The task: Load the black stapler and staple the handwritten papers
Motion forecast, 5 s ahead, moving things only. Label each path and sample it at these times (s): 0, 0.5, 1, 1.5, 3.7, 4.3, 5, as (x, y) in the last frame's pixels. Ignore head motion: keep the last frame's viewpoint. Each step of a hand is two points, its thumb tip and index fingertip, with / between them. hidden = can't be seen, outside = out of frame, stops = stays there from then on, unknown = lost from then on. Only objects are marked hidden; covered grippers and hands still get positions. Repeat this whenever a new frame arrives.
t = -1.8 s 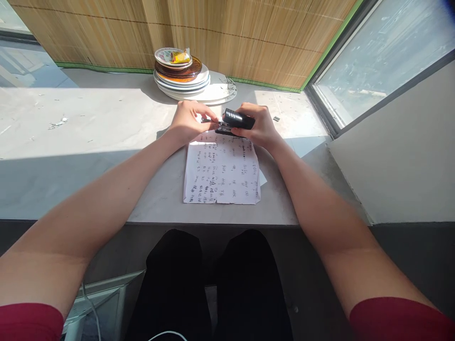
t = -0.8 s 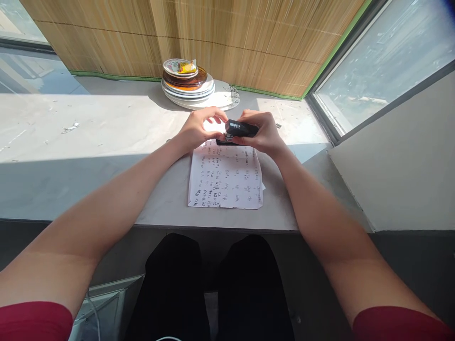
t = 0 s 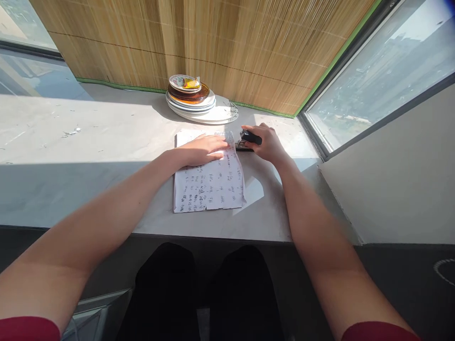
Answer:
black stapler: (249, 140) (242, 143) (240, 145) (252, 139) (216, 162) (216, 162) (236, 147)
handwritten white papers: (208, 172) (209, 174) (211, 174) (210, 174) (206, 190) (227, 179) (224, 181)
left hand: (223, 159)/(232, 151) (224, 163)/(236, 161) (224, 164)/(235, 160) (224, 164)/(232, 160) (191, 114)/(197, 122) (219, 151)/(229, 150) (215, 152)/(229, 150)
right hand: (244, 142)/(240, 129) (236, 143)/(229, 135) (231, 145)/(228, 137) (246, 143)/(245, 129) (210, 143)/(211, 132) (243, 126)/(240, 135) (238, 143)/(235, 138)

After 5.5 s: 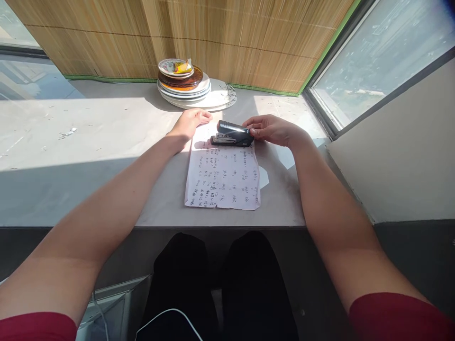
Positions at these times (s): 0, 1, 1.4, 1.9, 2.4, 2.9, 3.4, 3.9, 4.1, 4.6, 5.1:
black stapler: (233, 134) (238, 110) (230, 113) (236, 139) (233, 142) (233, 142) (233, 142) (234, 140) (238, 126) stops
small strip of staples: hidden hidden hidden hidden hidden hidden (189, 118) (197, 116) (201, 115) (211, 112) (218, 127)
left hand: (207, 114)/(212, 118) (200, 95)/(213, 105) (202, 105)/(212, 105) (208, 100)/(205, 106) (219, 116)/(210, 111) (199, 105)/(199, 101) (188, 124)/(195, 123) (193, 121)/(194, 120) (192, 107)/(194, 104) (211, 111)/(213, 110) (221, 128)/(220, 125)
right hand: (244, 132)/(241, 130) (235, 120)/(233, 108) (233, 121)/(224, 122) (236, 145)/(236, 132) (221, 132)/(219, 128) (252, 115)/(254, 115) (260, 112)/(262, 117) (232, 150)/(238, 139) (232, 138)/(237, 129) stops

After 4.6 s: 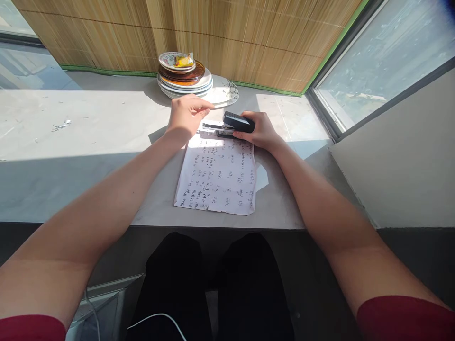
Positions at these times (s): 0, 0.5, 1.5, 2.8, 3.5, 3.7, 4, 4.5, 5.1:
black stapler: (236, 125) (236, 125) (245, 123) (254, 127) (246, 129) (243, 129) (244, 129) (240, 131) (256, 116)
handwritten white papers: (217, 169) (217, 169) (217, 169) (203, 163) (206, 165) stops
small strip of staples: (212, 108) (219, 124) hidden hidden hidden hidden hidden hidden hidden
left hand: (212, 107)/(214, 106) (222, 125)/(221, 122) (219, 127)/(217, 126) (222, 144)/(228, 132) (221, 154)/(238, 145) (222, 153)/(237, 147) (222, 153)/(238, 146) (223, 153)/(239, 145) (225, 149)/(234, 144)
right hand: (231, 136)/(235, 124) (231, 137)/(236, 126) (242, 135)/(246, 124) (246, 135)/(253, 129) (239, 130)/(231, 121) (238, 131)/(229, 123) (238, 131)/(230, 124) (234, 130)/(229, 127) (251, 117)/(252, 102)

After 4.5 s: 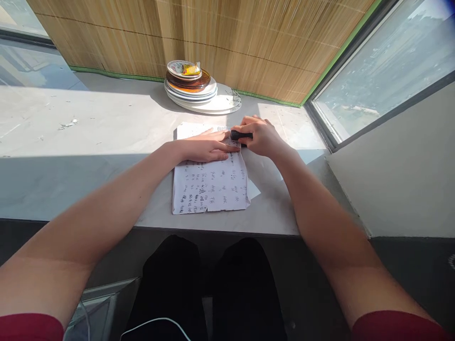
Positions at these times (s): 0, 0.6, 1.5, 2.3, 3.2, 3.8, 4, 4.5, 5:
black stapler: (242, 137) (258, 124) (235, 152) stops
handwritten white papers: (210, 170) (210, 173) (246, 174) (192, 180) (229, 177) stops
left hand: (226, 159)/(241, 151) (227, 155)/(236, 150) (200, 108)/(208, 114) (166, 87)/(178, 102) (216, 133)/(224, 131) (216, 136)/(221, 135) (216, 136)/(220, 135) stops
right hand: (237, 137)/(231, 134) (253, 125)/(255, 111) (254, 131)/(254, 142) (183, 132)/(184, 119) (223, 130)/(224, 120) (241, 139)/(239, 141) (249, 140)/(249, 142) (246, 142)/(245, 145) (246, 150)/(241, 139)

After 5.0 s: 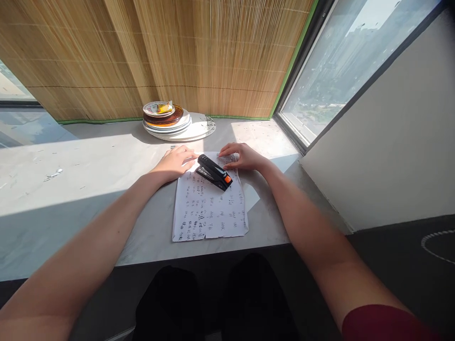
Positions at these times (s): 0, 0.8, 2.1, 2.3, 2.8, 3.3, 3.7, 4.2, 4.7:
right hand: (224, 169)/(218, 160) (224, 169)/(218, 159) (225, 161)/(224, 161) (227, 160)/(226, 161) (232, 157)/(223, 161) (237, 153)/(227, 158) (236, 154)/(227, 159) (236, 152)/(224, 153) (233, 153)/(221, 152)

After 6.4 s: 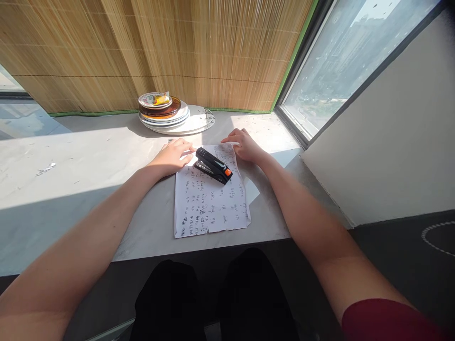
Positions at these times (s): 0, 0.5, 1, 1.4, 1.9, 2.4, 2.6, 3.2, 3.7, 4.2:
left hand: (192, 155)/(195, 153) (193, 155)/(197, 153) (193, 155)/(196, 153) (193, 155)/(198, 153) (193, 155)/(196, 153) (193, 155)/(196, 153) (193, 155)/(195, 153) (192, 155)/(195, 153) (192, 155)/(195, 153) (172, 141)/(178, 137)
right hand: (231, 145)/(221, 144) (233, 147)/(221, 145) (232, 146)/(221, 145) (230, 147)/(223, 143) (225, 149)/(224, 138) (226, 146)/(227, 138) (227, 139)/(227, 133) (225, 148)/(223, 141) (229, 130)/(227, 130) (226, 137)/(225, 142)

